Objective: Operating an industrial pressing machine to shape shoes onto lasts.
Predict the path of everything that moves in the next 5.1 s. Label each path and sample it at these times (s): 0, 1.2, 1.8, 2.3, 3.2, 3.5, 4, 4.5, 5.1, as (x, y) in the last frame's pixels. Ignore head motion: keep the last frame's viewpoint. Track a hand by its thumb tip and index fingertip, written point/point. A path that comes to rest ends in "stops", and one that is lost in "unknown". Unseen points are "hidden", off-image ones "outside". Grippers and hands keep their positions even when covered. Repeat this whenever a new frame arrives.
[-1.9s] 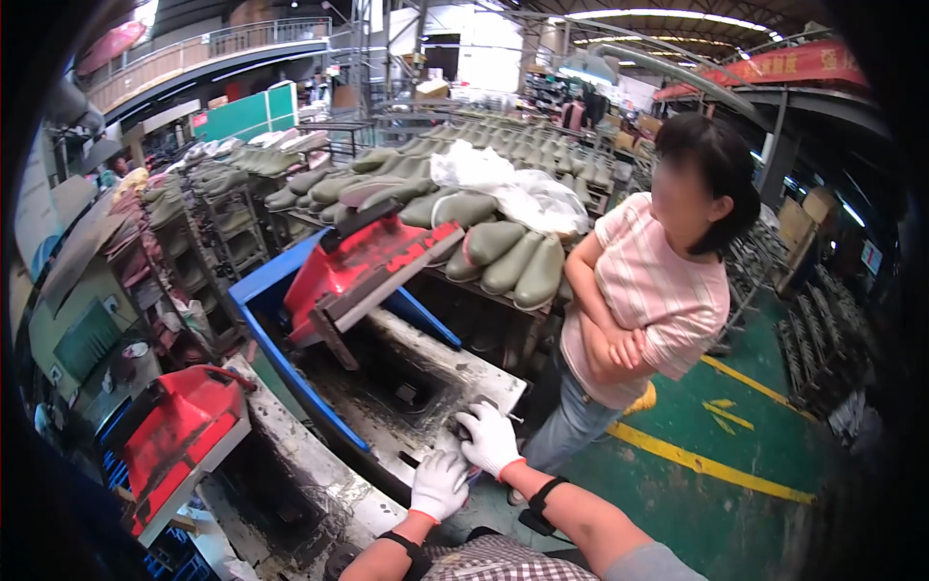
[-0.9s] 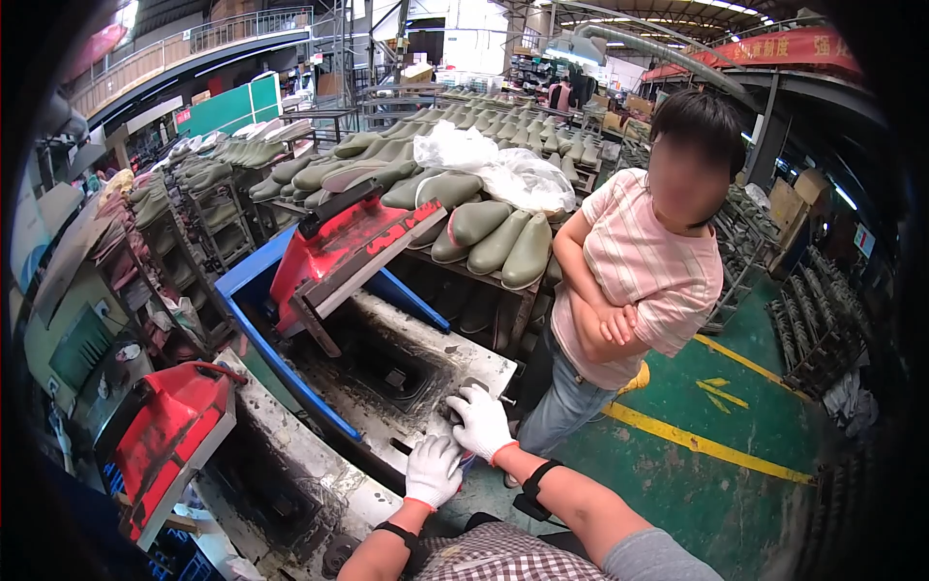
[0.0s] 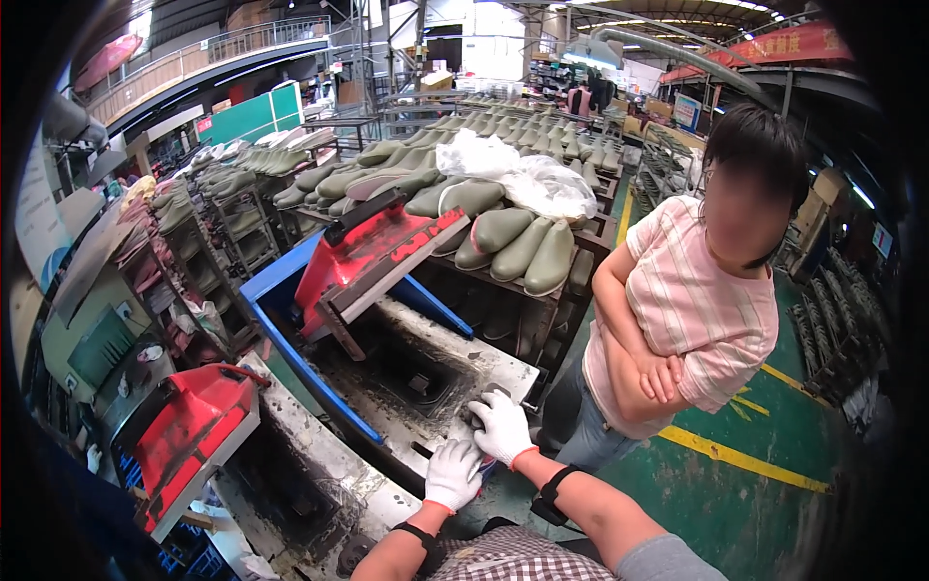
left hand: (479, 473)/(478, 453) (479, 475)/(478, 457) (478, 465)/(477, 445) (479, 470)/(478, 449) (488, 473)/(482, 453) (413, 493)/(400, 472) (294, 543)/(289, 552) (277, 559)/(270, 568) (288, 561)/(268, 561)
right hand: (480, 425)/(475, 405) (479, 429)/(474, 409) (480, 419)/(473, 397) (480, 423)/(475, 408) (487, 419)/(479, 402) (494, 423)/(487, 397) (501, 418)/(491, 397) (478, 425)/(471, 402) (480, 424)/(474, 400)

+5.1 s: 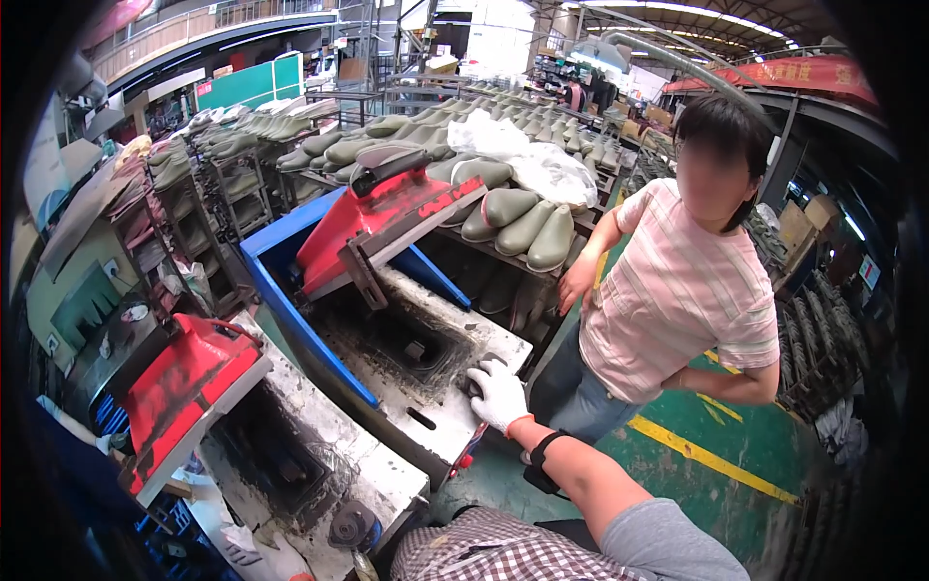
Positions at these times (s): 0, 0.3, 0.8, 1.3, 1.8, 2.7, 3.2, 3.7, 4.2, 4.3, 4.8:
left hand: (272, 533)/(250, 534) (276, 524)/(254, 525) (272, 531)/(251, 531) (268, 530)/(248, 532) (272, 527)/(257, 534) (270, 528)/(261, 532) (270, 528)/(261, 531) (290, 556)/(276, 566) (303, 562)/(294, 571) outside outside
right hand: (477, 396)/(472, 372) (494, 399)/(490, 378) (482, 398)/(477, 374) (482, 400)/(476, 377) (482, 399)/(475, 378) (480, 400)/(473, 378) (480, 398)/(474, 377) (481, 396)/(471, 381) (493, 378)/(483, 357) (492, 377)/(483, 356) (500, 366)/(493, 345)

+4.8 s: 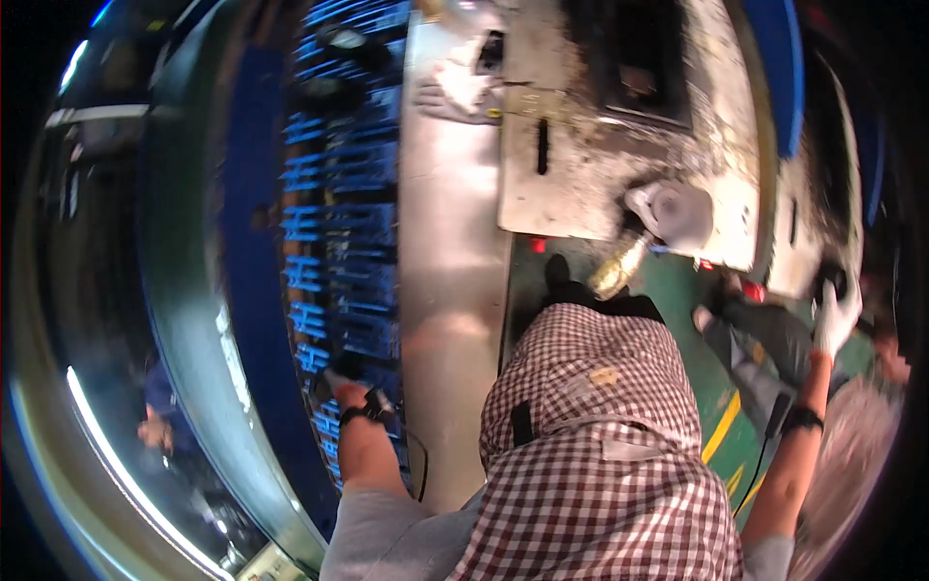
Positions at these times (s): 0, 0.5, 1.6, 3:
black shoe: (344, 366) (324, 375) outside hidden
gray rotary latch with brass handle: (665, 216) (665, 216) (665, 216) (632, 198)
left hand: (349, 378)/(339, 369) (317, 370)/(327, 362) (552, 5)/outside (656, 148)/(637, 126)
right hand: (825, 270)/(837, 253) (830, 279)/(846, 261) (603, 40)/outside (558, 245)/(533, 251)

